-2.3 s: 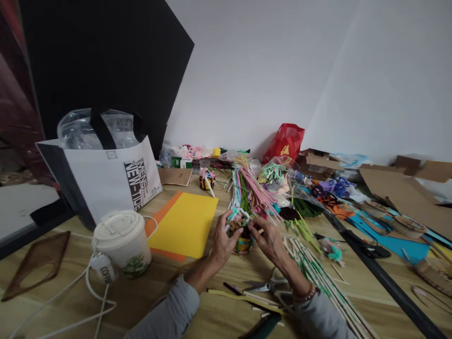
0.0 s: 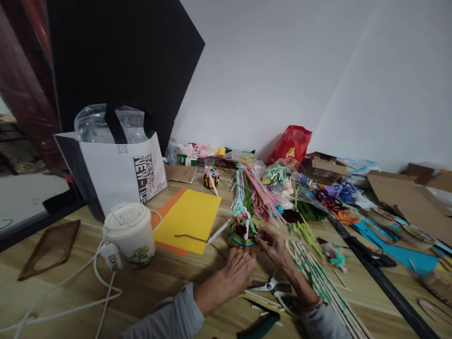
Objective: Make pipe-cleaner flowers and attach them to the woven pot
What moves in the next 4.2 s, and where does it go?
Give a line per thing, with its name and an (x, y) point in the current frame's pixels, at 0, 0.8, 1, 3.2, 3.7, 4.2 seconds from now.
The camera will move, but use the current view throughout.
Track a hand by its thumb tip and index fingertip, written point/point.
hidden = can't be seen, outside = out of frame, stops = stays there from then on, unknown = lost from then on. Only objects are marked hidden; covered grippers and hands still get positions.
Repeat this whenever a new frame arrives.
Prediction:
small multicolored woven pot: (242, 235) (240, 236) (239, 235) (232, 239) stops
right hand: (256, 238)/(255, 234) (252, 239)/(254, 243) (252, 239)/(254, 243) (271, 228)/(271, 232) (296, 218)/(306, 226) (290, 222)/(293, 225)

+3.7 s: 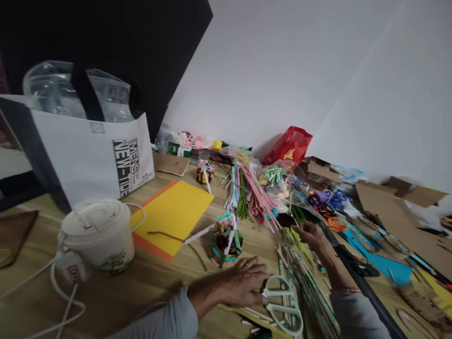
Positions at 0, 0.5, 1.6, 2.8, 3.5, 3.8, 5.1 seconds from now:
teal pipe cleaner: hidden hidden hidden hidden (394, 209) (234, 308) (238, 315)
left hand: (269, 310)/(273, 284) (268, 311)/(274, 282) (270, 309)/(274, 280) (268, 311)/(274, 280) (277, 285)/(281, 288) unknown
right hand: (294, 225)/(302, 234) (287, 229)/(290, 232) (276, 215)/(273, 212) (296, 237)/(299, 246) (424, 313)/(408, 323) (318, 306)/(317, 305) (269, 266)/(270, 275)

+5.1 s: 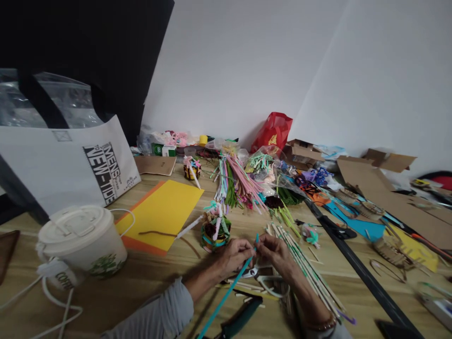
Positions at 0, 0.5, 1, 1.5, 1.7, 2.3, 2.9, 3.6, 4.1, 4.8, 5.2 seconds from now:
teal pipe cleaner: (230, 290) (208, 272) (224, 290) (221, 285) (221, 284) (231, 289) (261, 290) (283, 298) (274, 298) (285, 301) (284, 300)
left hand: (257, 251)/(254, 256) (253, 246)/(251, 257) (255, 251)/(255, 260) (256, 255)/(254, 255) (255, 255)/(252, 256) (257, 251)/(252, 251) (257, 247)/(254, 247) (259, 250)/(255, 251) stops
right hand: (255, 244)/(258, 252) (258, 250)/(256, 258) (259, 250)/(255, 254) (258, 248)/(255, 254) (257, 247)/(254, 253) (260, 244)/(257, 249) (259, 249)/(261, 257) (263, 254)/(263, 260) (258, 255)/(262, 264) (258, 260)/(260, 267) (259, 254)/(260, 267)

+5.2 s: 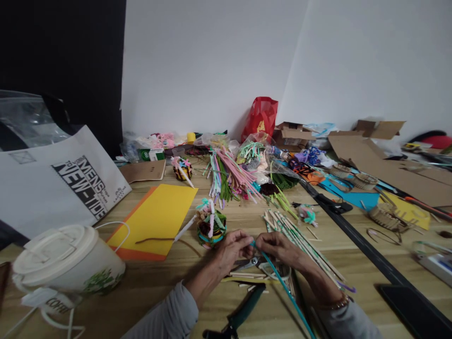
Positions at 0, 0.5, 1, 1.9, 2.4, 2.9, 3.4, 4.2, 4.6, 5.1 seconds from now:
teal pipe cleaner: (284, 284) (283, 279) (286, 282) (280, 282) (276, 285) (271, 279) (271, 279) (275, 276) (277, 274) (280, 276)
left hand: (255, 240)/(251, 243) (255, 239)/(251, 242) (257, 242)/(253, 243) (259, 243)/(252, 245) (256, 240)/(249, 243) (246, 229)/(252, 238) (256, 242)/(252, 247) (253, 243)/(249, 248) (254, 238)/(251, 243) (257, 242)/(252, 246)

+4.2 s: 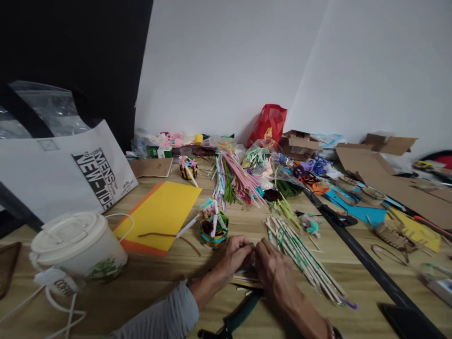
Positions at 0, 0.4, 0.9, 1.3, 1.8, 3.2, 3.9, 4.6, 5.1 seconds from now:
teal pipe cleaner: (274, 281) (276, 280) (279, 281) (267, 263) (255, 244) (266, 280) (263, 280) (245, 260) (256, 247)
left hand: (253, 247)/(250, 252) (255, 242)/(252, 246) (258, 246)/(252, 250) (255, 249)/(250, 253) (256, 246)/(254, 246) (254, 239)/(252, 240) (256, 241)/(254, 242) (262, 242)/(255, 246) (262, 245)/(258, 247)
right hand: (260, 254)/(256, 260) (258, 240)/(255, 255) (256, 249)/(259, 260) (254, 257)/(256, 266) (253, 247)/(259, 259) (257, 256)/(260, 259) (255, 258)/(262, 269) (248, 262)/(248, 261) (258, 246)/(253, 251)

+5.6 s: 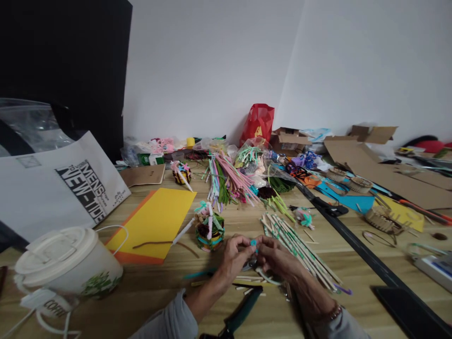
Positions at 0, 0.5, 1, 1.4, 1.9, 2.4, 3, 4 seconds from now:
teal pipe cleaner: (253, 245) (249, 246) (246, 251) stops

